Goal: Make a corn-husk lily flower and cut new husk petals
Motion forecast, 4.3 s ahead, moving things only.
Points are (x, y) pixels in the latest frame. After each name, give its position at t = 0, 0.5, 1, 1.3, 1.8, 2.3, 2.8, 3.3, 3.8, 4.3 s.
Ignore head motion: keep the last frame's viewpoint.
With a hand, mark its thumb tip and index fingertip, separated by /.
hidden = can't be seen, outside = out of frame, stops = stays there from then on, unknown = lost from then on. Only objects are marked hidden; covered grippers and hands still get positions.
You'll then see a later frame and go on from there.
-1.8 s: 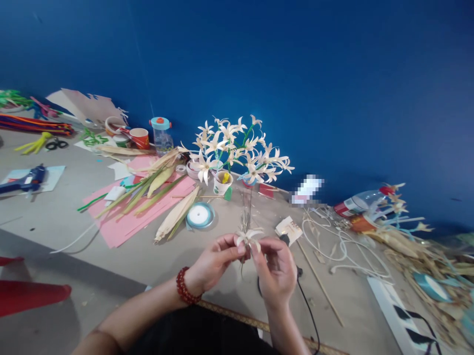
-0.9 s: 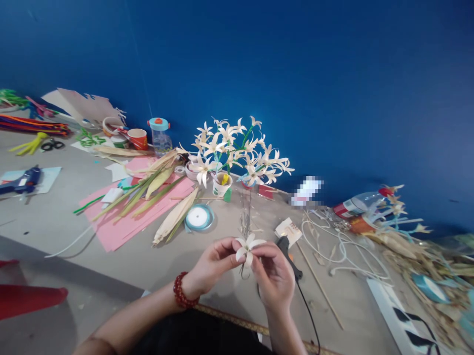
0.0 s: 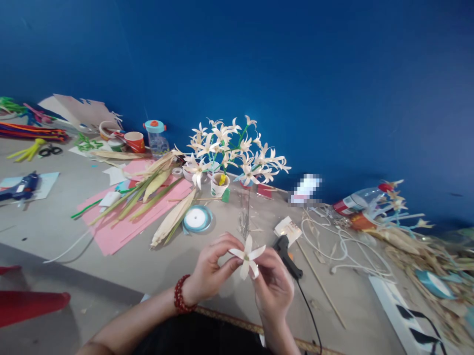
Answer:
corn-husk lily flower on a stem: (247, 257) (247, 259) (249, 265) (249, 265) (249, 267) (246, 264) (244, 254) (242, 262) (225, 251) (220, 254)
left hand: (242, 260)/(245, 260) (243, 262)/(246, 262) (245, 266)/(247, 269) (246, 267)/(248, 268) (245, 270)/(245, 274) (245, 268)/(240, 273) (244, 259)/(237, 265) (242, 269)/(238, 276) (226, 259)/(222, 262) (220, 264)/(216, 268)
right hand: (251, 263)/(252, 264) (252, 262)/(253, 265) (253, 266)/(255, 271) (249, 269)/(256, 270) (246, 275)/(252, 267) (247, 274)/(251, 264) (248, 259)/(247, 256) (243, 266)/(245, 265) (250, 264)/(246, 257) (220, 282)/(222, 257)

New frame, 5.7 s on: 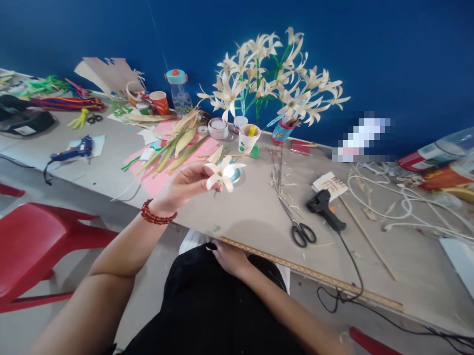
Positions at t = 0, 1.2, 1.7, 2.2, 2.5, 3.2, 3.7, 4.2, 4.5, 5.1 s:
corn-husk lily flower on a stem: (220, 176) (218, 177) (231, 161) (252, 177) (245, 178) (259, 184) (267, 171) (262, 175) (248, 162) (256, 168)
left hand: (218, 184)/(218, 185) (213, 185)/(212, 186) (232, 172)/(230, 174) (247, 182)/(249, 182) (240, 184)/(244, 185) (256, 189)/(253, 193) (265, 176)/(262, 178) (264, 179)/(262, 182) (250, 164)/(246, 173) (256, 173)/(256, 176)
right hand: (214, 252)/(211, 248) (223, 228)/(224, 231) outside (313, 312)/(310, 311) (286, 287)/(287, 294) (324, 259)/(316, 243) (261, 184)/(260, 188) (260, 188)/(259, 195) (274, 189)/(272, 181) (293, 181)/(286, 182)

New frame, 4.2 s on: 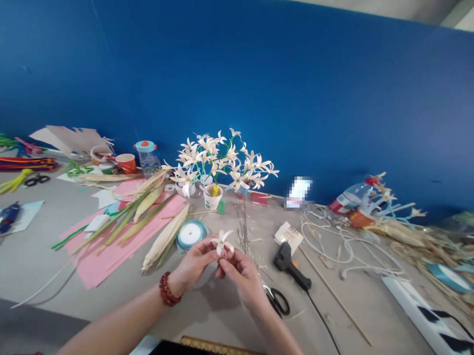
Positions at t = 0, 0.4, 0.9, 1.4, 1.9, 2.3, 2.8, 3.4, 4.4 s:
corn-husk lily flower on a stem: (222, 244) (206, 234) (214, 238) (220, 257) (219, 237) (223, 243) (212, 233) (243, 311) (201, 232)
left hand: (224, 250)/(223, 252) (208, 237)/(205, 246) (215, 245)/(215, 248) (220, 271)/(223, 273) (216, 244)/(217, 245) (222, 251)/(225, 252) (215, 242)/(213, 241) (239, 304)/(243, 311) (201, 241)/(199, 245)
right hand: (221, 260)/(221, 267) (236, 256)/(234, 246) (250, 247)/(245, 248) (222, 270)/(212, 258) (235, 254)/(230, 247) (223, 254)/(217, 255) (292, 238)/(289, 238) (277, 250)/(275, 251) unknown

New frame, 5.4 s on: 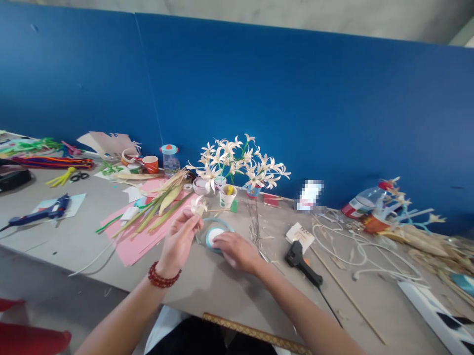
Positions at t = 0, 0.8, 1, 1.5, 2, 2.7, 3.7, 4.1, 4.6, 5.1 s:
corn-husk lily flower on a stem: (198, 208) (178, 231) (195, 247) (244, 276) (253, 275) (265, 275) (256, 279) (241, 264) (240, 271) (252, 260)
light blue ribbon spool: (216, 236) (199, 231) (217, 239) stops
left hand: (198, 216)/(196, 219) (179, 241)/(178, 242) (192, 256)/(195, 255) (239, 282)/(244, 283) (249, 283)/(254, 285) (264, 285)/(261, 286) (253, 285)/(253, 289) (244, 273)/(247, 276) (243, 278)/(242, 277) (253, 269)/(249, 273)
right hand: (224, 252)/(212, 249) (206, 240)/(205, 240) (231, 272)/(227, 281) (301, 281)/(303, 287) (334, 307)/(326, 290) (301, 304)/(290, 288) (274, 280)/(278, 289) (266, 286)/(260, 283) (252, 283)/(256, 282) (262, 276)/(261, 275)

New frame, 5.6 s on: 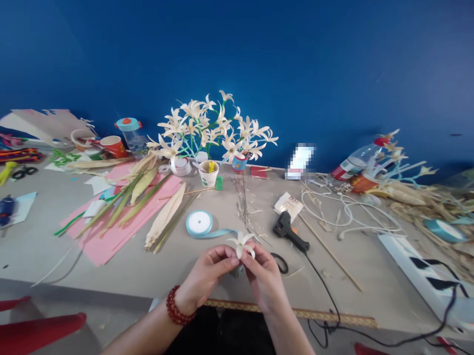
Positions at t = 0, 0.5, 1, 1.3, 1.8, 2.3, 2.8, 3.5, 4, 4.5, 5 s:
corn-husk lily flower on a stem: (241, 245) (195, 230) (205, 235) (211, 238) (227, 245) (236, 223) (233, 226) stops
black hot glue gun: (288, 230) (288, 230) (286, 227) (288, 225) (335, 205) (313, 245) (263, 265) (255, 261) stops
left hand: (239, 258)/(237, 259) (189, 242)/(187, 250) unknown
right hand: (241, 252)/(244, 258) (291, 240)/(293, 228) (292, 236)/(291, 225) (292, 233)/(290, 226) (342, 211)/(322, 206) (300, 257)/(288, 252) (256, 273)/(255, 265) (249, 269)/(249, 260) (248, 268)/(249, 262) (248, 268)/(250, 264) (249, 268)/(251, 267)

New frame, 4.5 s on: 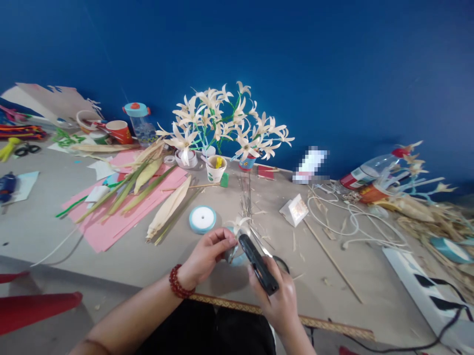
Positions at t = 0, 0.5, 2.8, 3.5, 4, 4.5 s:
corn-husk lily flower on a stem: (239, 227) (239, 227) (314, 325) (313, 327) (242, 225) (245, 231)
black hot glue gun: (258, 263) (258, 264) hidden hidden (292, 265) (279, 268)
left hand: (237, 239)/(232, 245) (237, 239)/(232, 244) (270, 300)/(284, 314) (270, 302)/(286, 313) (241, 241)/(238, 247) (245, 243)/(242, 251)

